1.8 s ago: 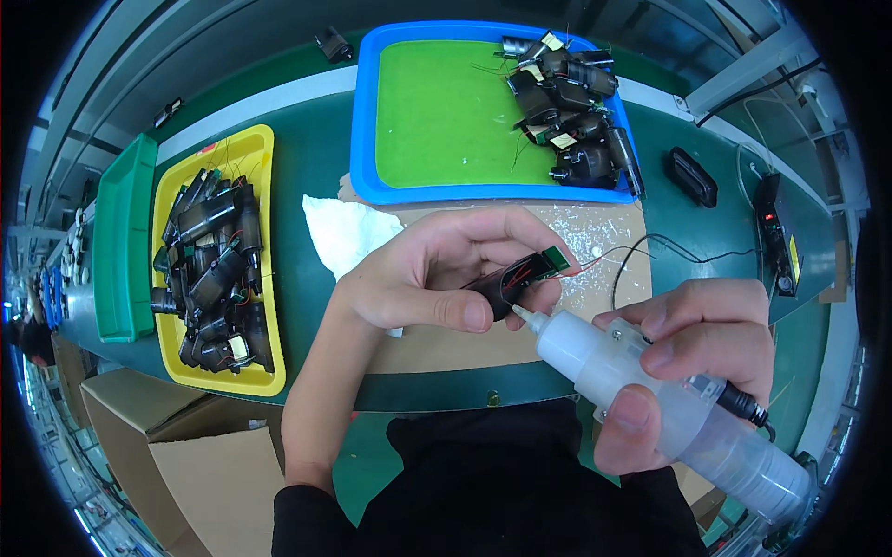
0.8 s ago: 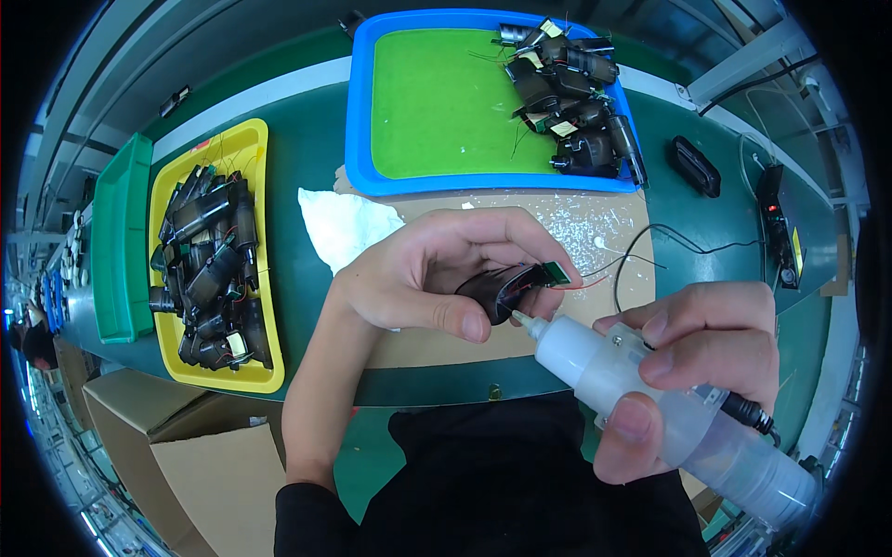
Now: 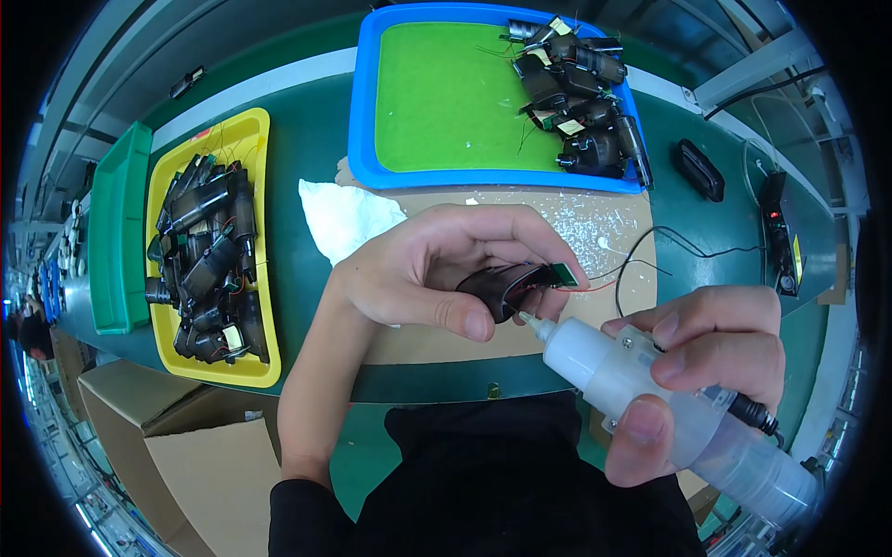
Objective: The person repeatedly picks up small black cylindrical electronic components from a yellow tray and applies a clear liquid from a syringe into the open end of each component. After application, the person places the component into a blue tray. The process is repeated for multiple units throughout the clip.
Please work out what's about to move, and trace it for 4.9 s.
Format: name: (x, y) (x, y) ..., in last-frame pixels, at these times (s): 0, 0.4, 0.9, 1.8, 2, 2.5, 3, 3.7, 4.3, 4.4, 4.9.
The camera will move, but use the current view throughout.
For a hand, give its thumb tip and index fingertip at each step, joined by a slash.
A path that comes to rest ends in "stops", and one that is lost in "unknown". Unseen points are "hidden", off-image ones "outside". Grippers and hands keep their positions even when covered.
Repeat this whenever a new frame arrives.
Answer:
translucent glue syringe dispenser: (676, 418) (673, 417) (681, 416) (643, 313) (639, 320) (630, 331) (752, 352) (713, 374) (702, 384) stops
black wired electronic component: outside outside outside outside outside outside (502, 179) (520, 243) (526, 250) (529, 251) (527, 258)
left hand: (493, 353)/(568, 266) (488, 356)/(566, 267) (487, 348)/(567, 266) (186, 119)/(185, 90) outside outside (469, 126)/(537, 138) (494, 243)/(568, 183) (509, 264)/(566, 208) (515, 268)/(571, 218) (512, 272)/(575, 224)
right hand: (595, 420)/(666, 360) (602, 414)/(664, 367) (616, 401)/(670, 376) (592, 290)/(607, 280) (585, 297)/(604, 285) (581, 300)/(599, 285) (701, 304)/(736, 282) (641, 370)/(701, 306) (612, 377)/(680, 312) stops

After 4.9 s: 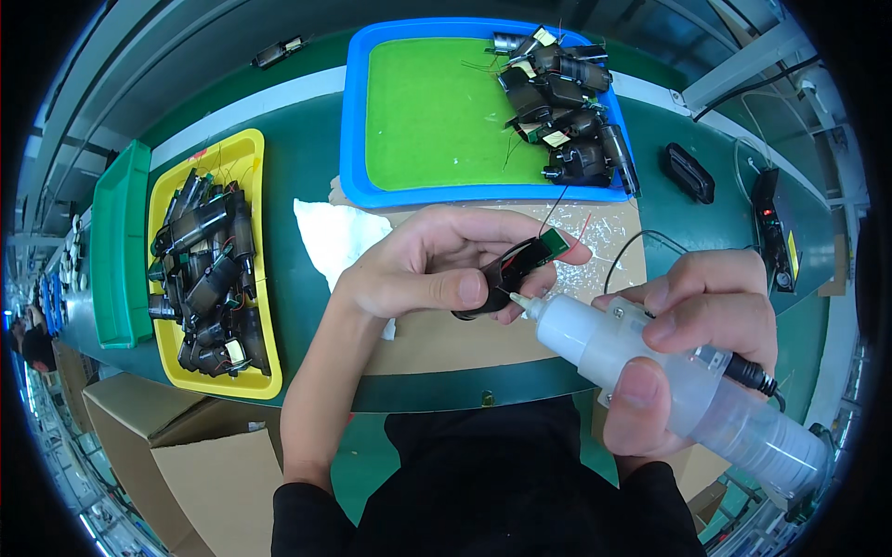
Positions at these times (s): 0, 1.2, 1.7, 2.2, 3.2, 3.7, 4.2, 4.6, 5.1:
translucent glue syringe dispenser: (676, 390) (674, 394) (667, 325) (626, 307) (716, 309) (705, 372) (690, 362) (684, 360) (665, 400)
black wired electronic component: (509, 273) (504, 278) (367, 204) (154, 205) (161, 196) stops
black wired electronic component: (276, 53) (276, 53) (276, 53) (276, 53) (418, 113) (523, 245) (519, 242) (517, 244) (508, 267)
left hand: (486, 291)/(556, 238) (478, 296)/(553, 244) (405, 212)/(417, 141) (169, 183)/(167, 171) (381, 87)/(442, 76) (504, 293)/(556, 211) (503, 311)/(556, 215) (507, 315)/(555, 216) (498, 340)/(553, 234)
right hand: (588, 386)/(655, 327) (596, 398)/(661, 332) (620, 293)/(639, 276) (576, 288)/(588, 274) (653, 265)/(676, 246) (638, 377)/(686, 310) (614, 344)/(660, 295) (609, 337)/(650, 298) (578, 361)/(620, 340)

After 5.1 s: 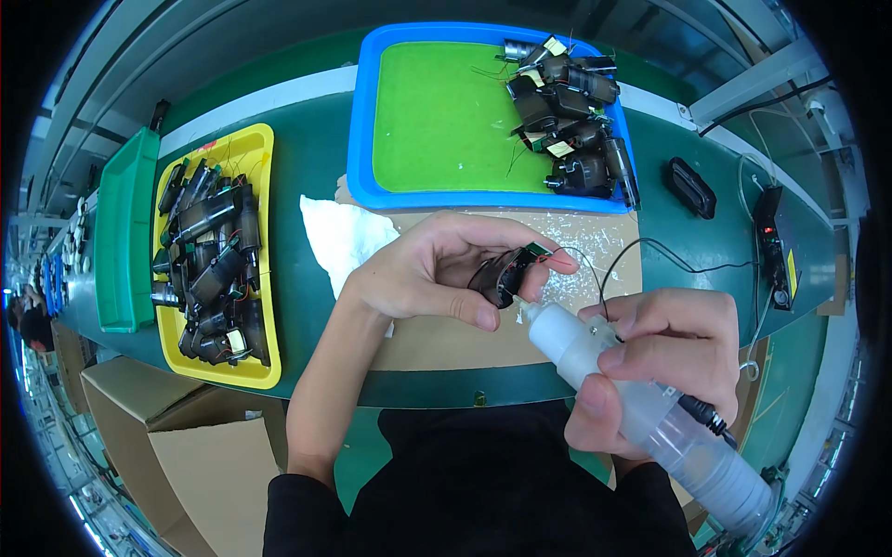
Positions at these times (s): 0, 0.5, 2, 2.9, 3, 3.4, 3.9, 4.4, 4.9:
translucent glue syringe dispenser: (647, 411) (658, 413) (659, 419) (631, 330) (633, 334) (637, 339) (690, 351) (694, 414) (677, 409)
black wired electronic component: (505, 276) (506, 287) (509, 294) (173, 174) hidden hidden hidden hidden hidden
black wired electronic component: (532, 103) (532, 103) (532, 103) (532, 103) (532, 103) (541, 91) (463, 137) (525, 282) (528, 286)
left hand: (492, 343)/(552, 244) (490, 366)/(560, 270) (482, 364)/(558, 275) (193, 174)/(183, 147) (235, 126)/(226, 97) (551, 112)/(503, 66) (439, 99)/(487, 90) (495, 266)/(565, 237) (496, 286)/(562, 247)
right hand: (566, 368)/(606, 351) (582, 390)/(623, 359) (584, 389)/(629, 374) (583, 304)/(595, 295) (584, 306)/(596, 297) (591, 306)/(604, 297) (638, 301)/(658, 294) (629, 410)/(678, 354) (611, 396)/(661, 355)

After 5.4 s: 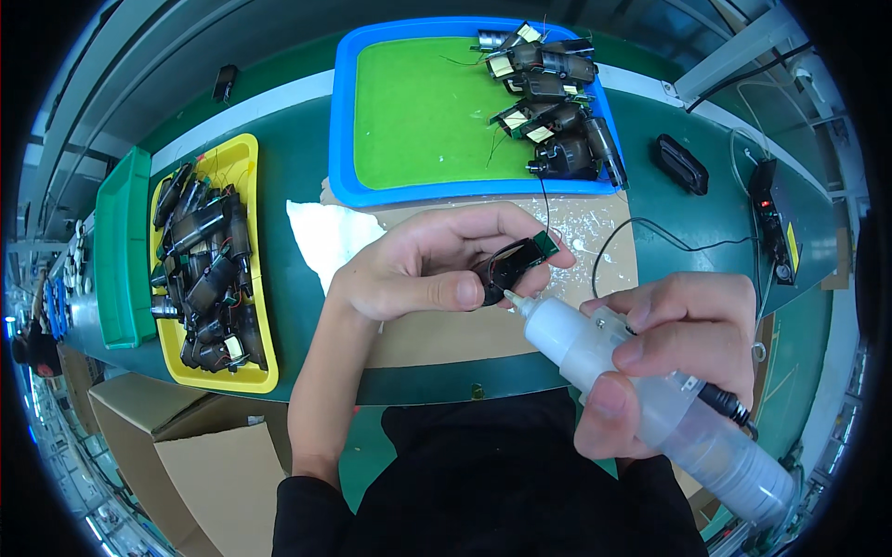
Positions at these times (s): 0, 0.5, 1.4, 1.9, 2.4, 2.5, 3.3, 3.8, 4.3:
translucent glue syringe dispenser: (655, 400) (650, 405) (655, 410) (658, 406) (655, 403) (657, 401) (637, 312) (649, 371) (659, 343)
black wired electronic component: (509, 269) (508, 274) (507, 289) (506, 291) (502, 287) (504, 284) (164, 198) hidden hidden
black wired electronic component: (226, 82) (226, 82) (226, 82) (226, 82) (226, 82) (226, 82) (226, 82) (310, 16) outside
left hand: (473, 293)/(539, 239) (470, 295)/(535, 243) (473, 323)/(548, 263) (467, 331)/(549, 261) (471, 332)/(550, 261) (474, 325)/(551, 257) (184, 195)/(179, 173) (329, 43)/(304, 34) (249, 35)/(269, 28)
right hand: (579, 380)/(629, 349) (579, 380)/(622, 356) (589, 399)/(639, 360) (593, 400)/(641, 361) (590, 396)/(637, 354) (589, 395)/(637, 350) (587, 292)/(599, 281) (598, 335)/(616, 326) (601, 312)/(621, 298)

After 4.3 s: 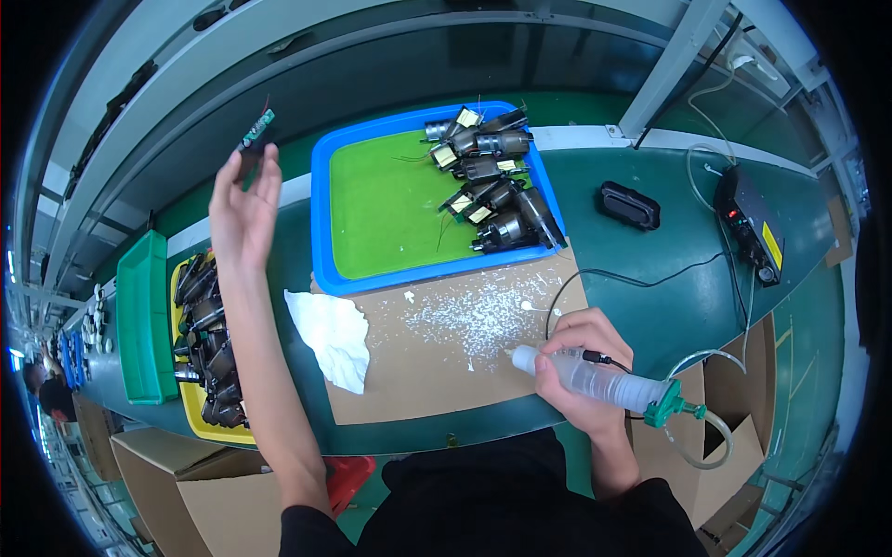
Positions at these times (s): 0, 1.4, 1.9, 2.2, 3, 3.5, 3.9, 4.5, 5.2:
translucent glue syringe dispenser: (596, 382) (545, 421) (537, 420) (533, 424) (536, 437) (537, 436) (541, 437) (555, 372) (558, 380)
black wired electronic component: (254, 145) (430, 338) (434, 336) (438, 336) (444, 345) (441, 348) (443, 348) (304, 297) hidden
left hand: (235, 157)/(250, 147) (395, 340)/(470, 300) (406, 352)/(475, 308) (409, 357)/(471, 306) (408, 370)/(470, 316) (407, 370)/(473, 317) (404, 371)/(474, 318) (339, 299)/(324, 246) (188, 300)/(169, 282)
right hand: (538, 362)/(551, 348) (476, 412)/(525, 372) (468, 404)/(513, 373) (466, 407)/(502, 375) (479, 422)/(506, 390) (482, 422)/(506, 391) (486, 423)/(510, 396) (509, 355)/(520, 344) (511, 357)/(517, 348)

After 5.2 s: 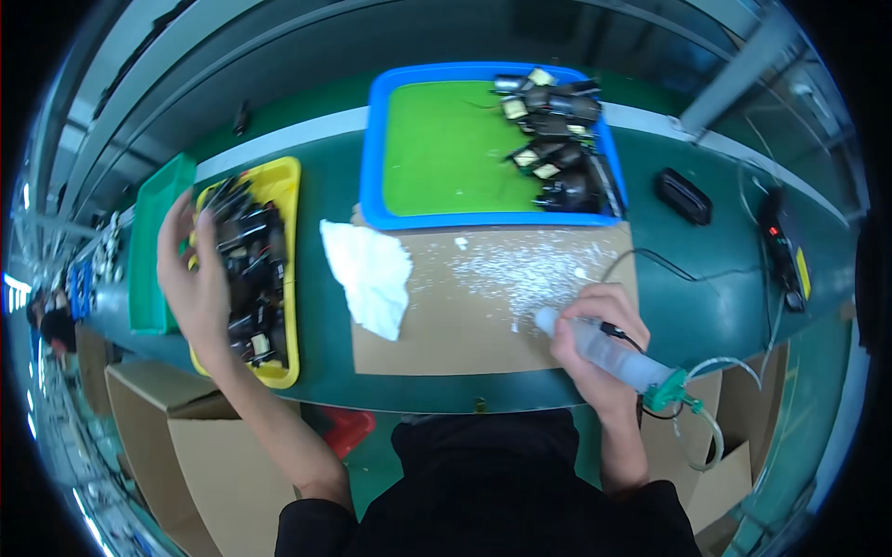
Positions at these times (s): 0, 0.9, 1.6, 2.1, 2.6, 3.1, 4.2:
translucent glue syringe dispenser: (610, 355) (649, 371) (653, 397) (647, 398) (646, 405) (644, 409) (637, 408)
black wired electronic component: (548, 125) (436, 141) (514, 276) (521, 280) (528, 281) (527, 288) (522, 290)
left hand: (217, 212)/(198, 192) (406, 108)/(456, 90) (494, 264)/(570, 244) (498, 278)/(565, 251) (493, 297)/(561, 261) (496, 312)/(560, 266) (491, 320)/(557, 271)
right hand: (565, 323)/(575, 314) (595, 330)/(613, 315) (587, 353)/(622, 332) (576, 369)/(619, 339) (571, 377)/(615, 345) (571, 386)/(614, 354) (577, 385)/(614, 352)

